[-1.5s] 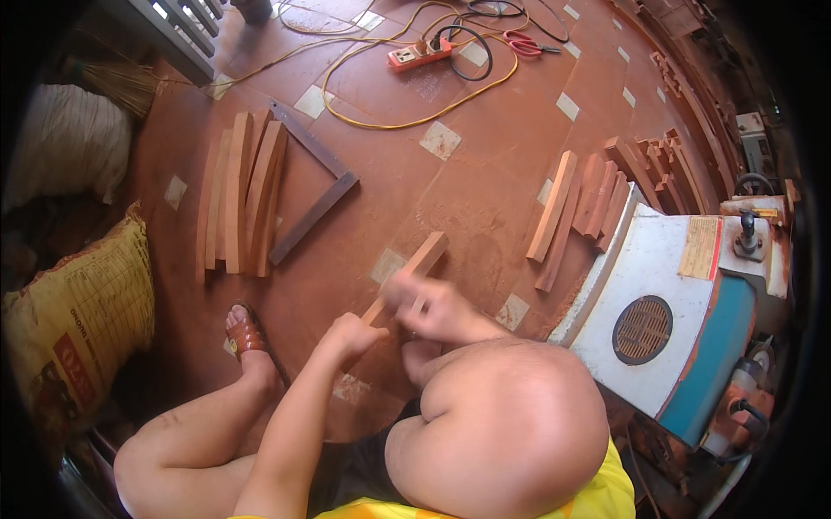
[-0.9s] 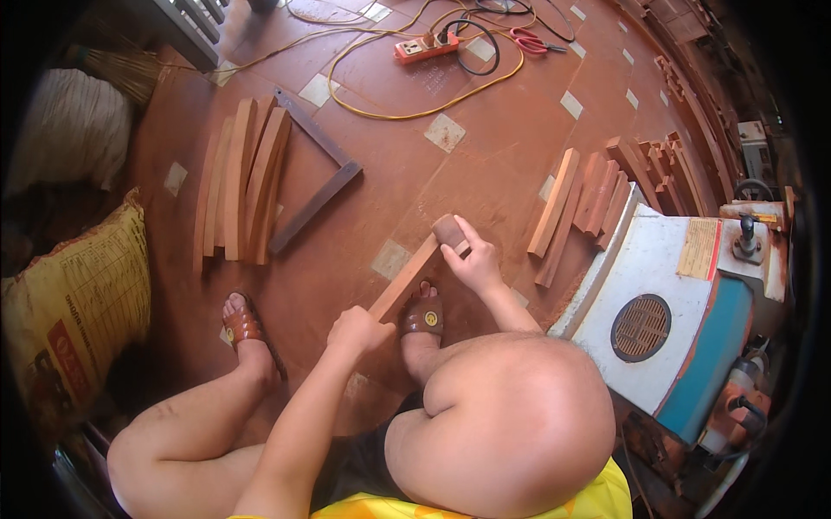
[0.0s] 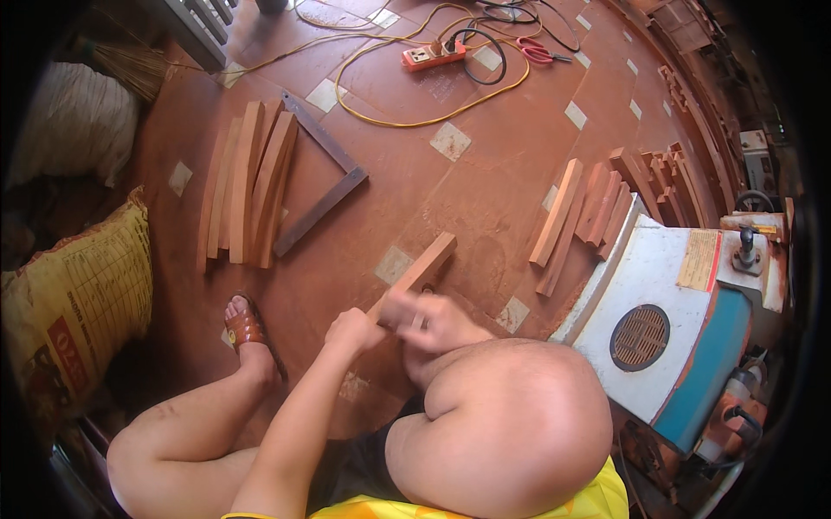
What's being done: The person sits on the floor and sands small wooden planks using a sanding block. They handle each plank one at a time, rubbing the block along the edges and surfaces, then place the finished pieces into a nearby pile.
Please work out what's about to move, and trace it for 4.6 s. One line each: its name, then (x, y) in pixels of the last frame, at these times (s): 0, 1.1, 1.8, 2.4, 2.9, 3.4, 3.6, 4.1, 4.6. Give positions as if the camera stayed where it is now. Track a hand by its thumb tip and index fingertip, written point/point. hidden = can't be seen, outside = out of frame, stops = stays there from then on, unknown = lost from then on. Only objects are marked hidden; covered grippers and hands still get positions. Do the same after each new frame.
brown sanding block: (399, 310) (399, 313) (415, 283) (465, 236) (425, 276) (407, 304) (448, 245) (397, 316) (443, 247)
left hand: (390, 334)/(362, 327) (390, 333)/(362, 328) (393, 332)/(364, 326) (395, 330)/(366, 324) (389, 331)/(362, 323) (392, 332)/(367, 330) (395, 331)/(368, 329) (391, 332)/(365, 329) (395, 330)/(377, 342)
right hand: (407, 328)/(395, 292) (406, 331)/(396, 291) (412, 304)/(414, 263) (456, 244)/(471, 218) (424, 298)/(426, 260) (416, 311)/(415, 271) (439, 264)/(450, 230) (406, 318)/(400, 283) (437, 265)/(446, 233)

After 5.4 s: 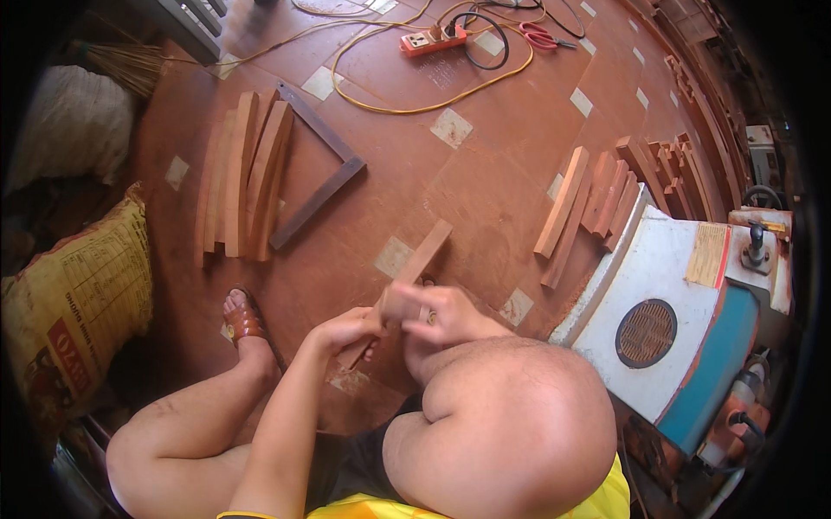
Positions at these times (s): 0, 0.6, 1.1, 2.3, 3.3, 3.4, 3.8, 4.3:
brown sanding block: (403, 302) (435, 239) (405, 305) (393, 302) (407, 279) (397, 308) (403, 295) (434, 249)
left hand: (390, 330)/(384, 327) (380, 341)/(377, 333) (380, 340)/(384, 333) (380, 329)/(377, 333) (376, 323)/(390, 334) (376, 325)/(389, 336) (378, 323)/(390, 338) (389, 293)/(400, 339)
right hand: (413, 319)/(405, 277) (429, 257)/(440, 219) (412, 313)/(404, 271) (405, 323)/(388, 284) (409, 304)/(405, 261) (408, 316)/(398, 274) (411, 317)/(400, 275) (429, 275)/(431, 235)

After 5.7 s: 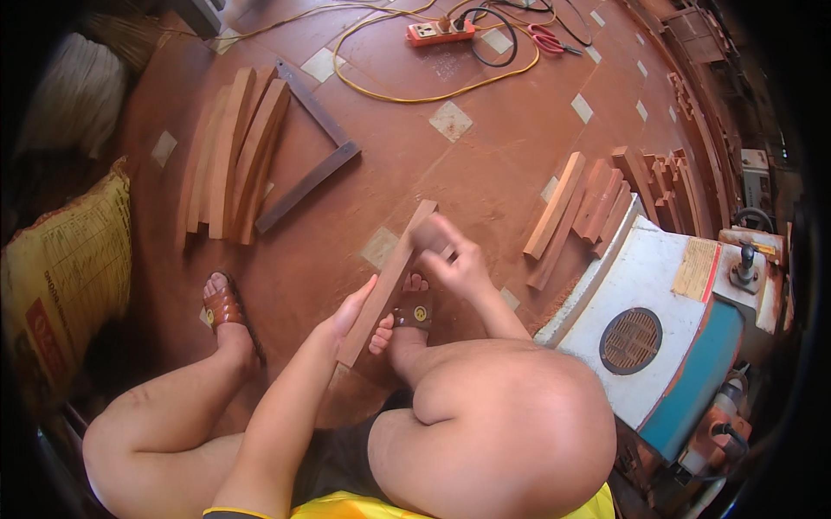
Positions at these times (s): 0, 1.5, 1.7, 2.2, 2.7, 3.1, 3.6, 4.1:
reddish wooden plank: (391, 275) (389, 271) (386, 272) (388, 271) (404, 222) (359, 198) (372, 205) (314, 220)
brown sanding block: (432, 236) (427, 240) (403, 274) (424, 223) (480, 220) (517, 213) (416, 81) (331, 144)
left hand: (371, 271)/(377, 321) (371, 266)/(377, 314) (368, 268)/(375, 318) (369, 266)/(375, 316) (407, 268)/(386, 287) (368, 254)/(353, 251) (366, 215)/(358, 202) (334, 216)/(316, 209)
right hand: (421, 265)/(425, 225) (413, 258)/(424, 219) (399, 293)/(391, 267) (413, 250)/(410, 216) (465, 231)/(483, 191) (503, 236)/(526, 167) (380, 92)/(394, 89) (305, 204)/(342, 120)

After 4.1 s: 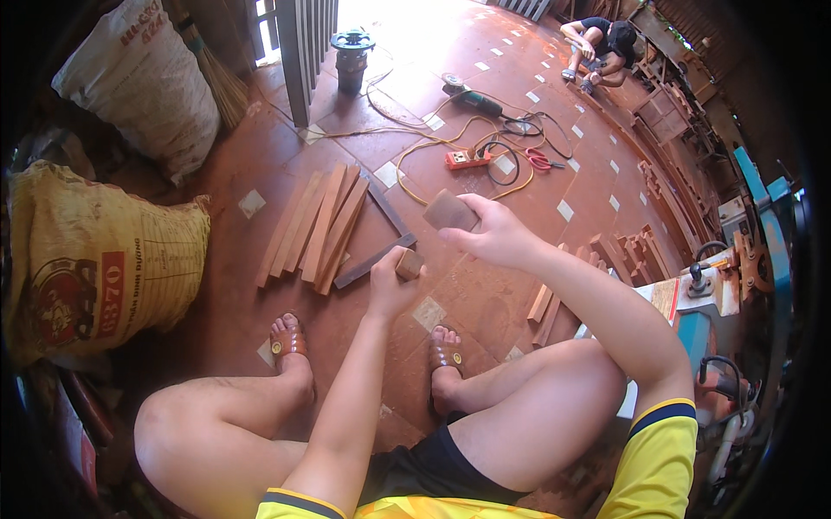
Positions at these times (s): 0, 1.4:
brown sanding block: (449, 214) (417, 244)
right hand: (441, 237)/(449, 205) (421, 268)/(406, 210)

